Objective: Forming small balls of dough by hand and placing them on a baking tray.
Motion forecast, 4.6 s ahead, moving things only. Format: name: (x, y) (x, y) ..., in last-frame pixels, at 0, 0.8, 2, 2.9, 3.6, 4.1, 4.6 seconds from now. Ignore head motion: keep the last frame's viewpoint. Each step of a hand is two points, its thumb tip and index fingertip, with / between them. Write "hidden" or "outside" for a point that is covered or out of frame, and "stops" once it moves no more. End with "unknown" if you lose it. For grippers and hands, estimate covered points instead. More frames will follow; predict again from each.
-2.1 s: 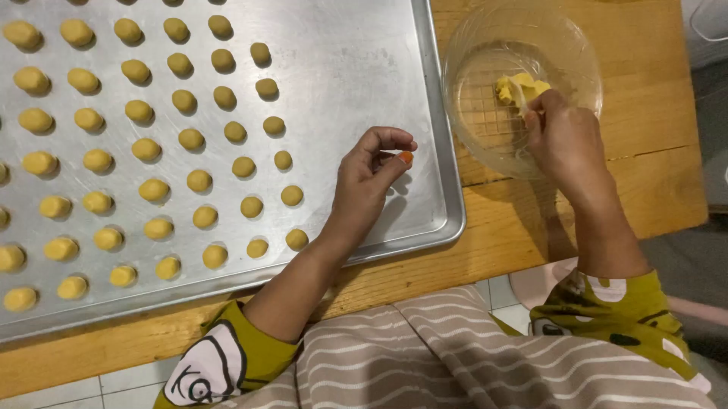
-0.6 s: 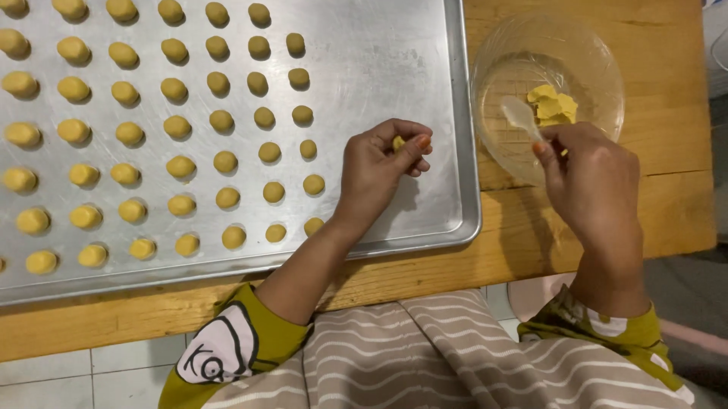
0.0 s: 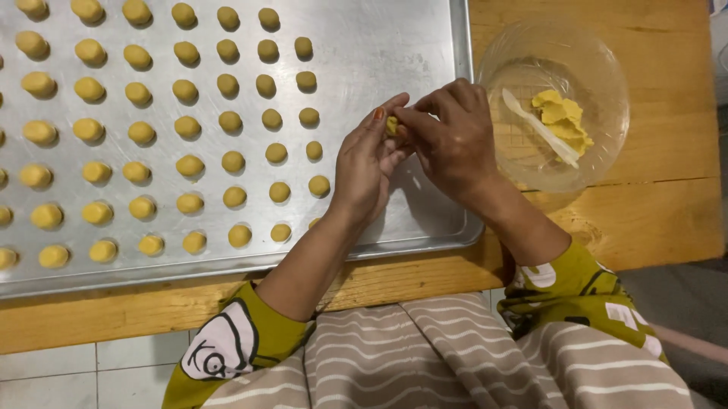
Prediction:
small yellow dough ball: (392, 126) (408, 125) hidden hidden (405, 166) hidden hidden
left hand: (379, 109)/(404, 98) (398, 114)/(417, 112) (365, 127)/(433, 97) (348, 91)/(426, 64) (361, 98)/(421, 82) (379, 115)/(423, 85) (366, 108)/(443, 109)
right hand: (398, 121)/(398, 112) (405, 130)/(415, 112) (361, 276)/(315, 185) (351, 157)/(354, 92) (359, 169)/(360, 84) (364, 285)/(305, 200) (392, 224)/(367, 101)

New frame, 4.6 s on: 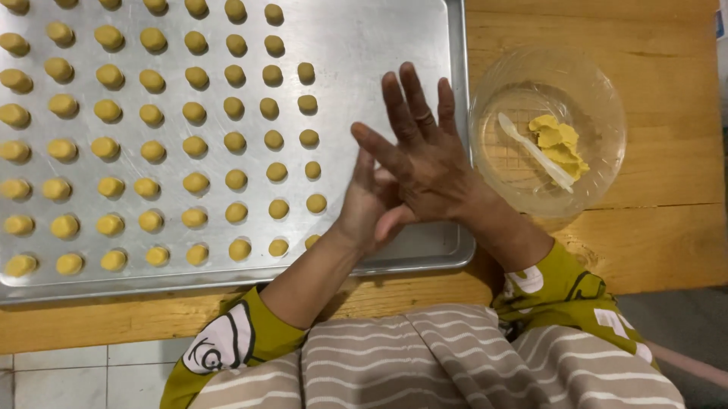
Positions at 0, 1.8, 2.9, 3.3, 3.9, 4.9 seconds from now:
small yellow dough ball: hidden hidden (385, 176) (411, 169) (426, 154) (419, 145)
left hand: (360, 134)/(437, 135) (346, 128)/(410, 111) (352, 121)/(413, 114) (365, 129)/(416, 111) (432, 157)/(433, 149) (426, 157)/(422, 145)
right hand: (381, 246)/(358, 132) (370, 251)/(340, 146) (406, 202)/(395, 102) (401, 186)/(402, 157) (411, 159)/(422, 135) (411, 151)/(414, 128)

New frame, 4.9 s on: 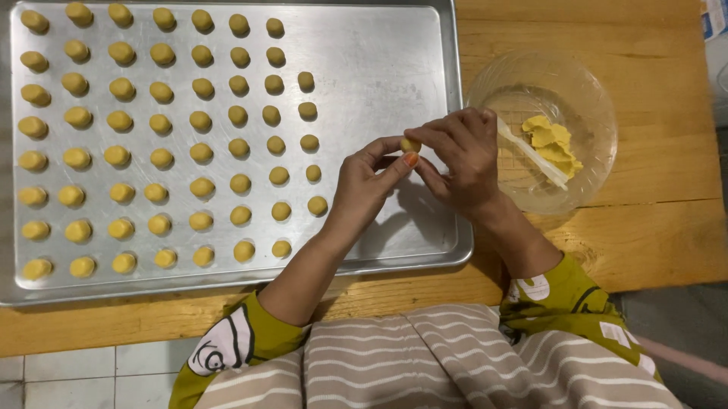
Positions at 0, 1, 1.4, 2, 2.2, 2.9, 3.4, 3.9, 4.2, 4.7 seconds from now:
white plastic spoon: (530, 152) (530, 152) (530, 152) (530, 152) (530, 152) (519, 141) (572, 135) (564, 140) (553, 139) (532, 162)
small yellow dough ball: (409, 144) (305, 59) hidden hidden hidden (309, 55) stops
left hand: (418, 156)/(415, 146) (270, 124)/(259, 105) (274, 123)/(264, 105) (275, 123)/(265, 105) (274, 123)/(263, 105) (327, 138)/(322, 116) (415, 172)/(416, 148) (419, 178)/(418, 159) stops
right hand: (404, 151)/(406, 129) (310, 66)/(296, 52) (292, 46)/(278, 30) (301, 43)/(280, 42) (296, 48)/(285, 50) (533, 140)/(539, 152) (569, 145)/(590, 144) (580, 162)/(577, 151) (563, 171)/(563, 156) (539, 174)/(550, 170)

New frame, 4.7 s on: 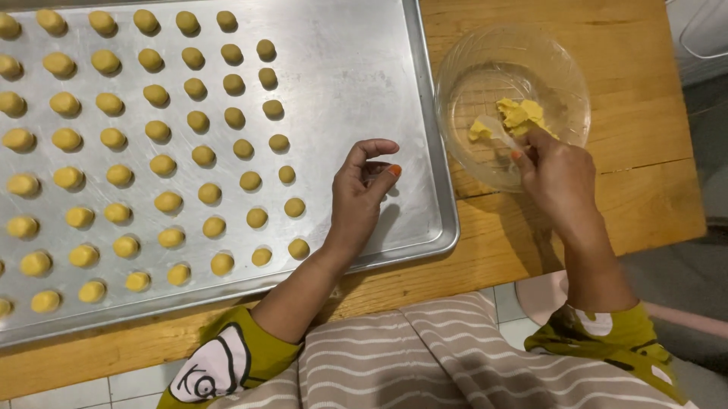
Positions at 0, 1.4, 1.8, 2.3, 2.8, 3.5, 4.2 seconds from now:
white plastic spoon: (507, 140) (496, 161) (480, 164) (432, 182) (510, 136) (506, 129) (506, 129)
small yellow dough ball: (480, 132) (472, 153) (455, 150) (403, 173) (394, 169) (410, 190) (394, 165)
left hand: (395, 168)/(394, 150) (395, 168)/(393, 150) (405, 174)/(399, 146) (414, 182)/(407, 148) (401, 178)/(409, 145) (407, 190)/(401, 128) (393, 161)/(399, 151)
right hand: (516, 151)/(526, 147) (510, 170)/(513, 161) (498, 172)/(491, 168) (442, 196)/(442, 182) (518, 150)/(523, 141) (418, 179)/(413, 173) (535, 111)/(547, 104)

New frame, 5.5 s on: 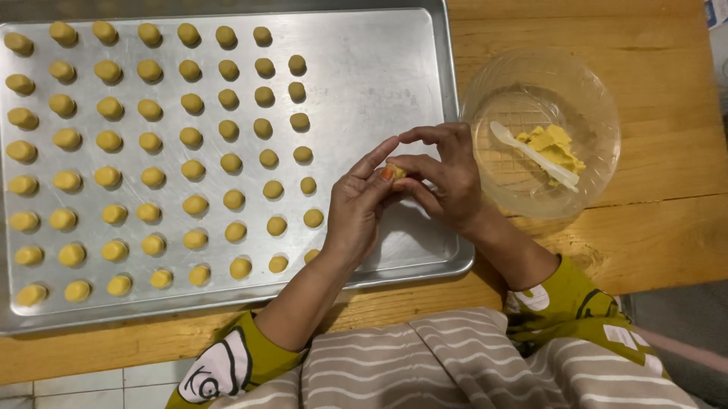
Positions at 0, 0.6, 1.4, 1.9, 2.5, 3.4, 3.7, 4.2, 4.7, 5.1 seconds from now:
small yellow dough ball: (395, 173) (400, 177) (414, 164) (407, 168) (400, 175) (400, 175) (398, 179) (400, 175) stops
left hand: (392, 168)/(394, 140) (388, 170)/(387, 134) (404, 185)/(377, 130) (410, 200)/(386, 135) (397, 172)/(398, 151) (390, 169)/(388, 139) (399, 174)/(388, 138) (400, 174)/(385, 138) (393, 172)/(383, 138) (386, 167)/(395, 143)
right hand: (392, 182)/(387, 157) (402, 186)/(392, 157) (414, 174)/(396, 149) (409, 176)/(391, 155) (396, 186)/(393, 153) (389, 184)/(388, 159) (386, 194)/(386, 161) (391, 186)/(392, 160) (393, 184)/(389, 160) (391, 191)/(388, 145)

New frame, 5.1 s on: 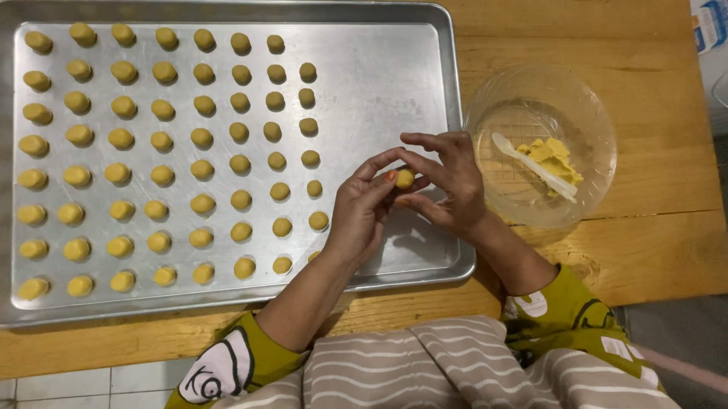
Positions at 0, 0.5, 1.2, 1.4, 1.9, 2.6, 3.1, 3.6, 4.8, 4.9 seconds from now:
small yellow dough ball: (404, 178) hidden hidden hidden hidden hidden hidden hidden (374, 194) (374, 194)
left hand: (393, 172)/(401, 150) (354, 196)/(379, 148) (346, 149)/(405, 118) (351, 152)/(415, 136) (337, 156)/(392, 118) (336, 161)/(392, 121) (352, 158)/(416, 140) (326, 151)/(392, 122) (328, 144)/(396, 124) (323, 141)/(395, 120)
right hand: (399, 195)/(396, 150) (354, 313)/(306, 236) (356, 294)/(318, 237) (377, 248)/(356, 154) (363, 302)/(313, 223) (367, 307)/(317, 223) (371, 239)/(352, 157) (362, 295)/(319, 206) (394, 190)/(380, 141) (378, 202)/(369, 170)

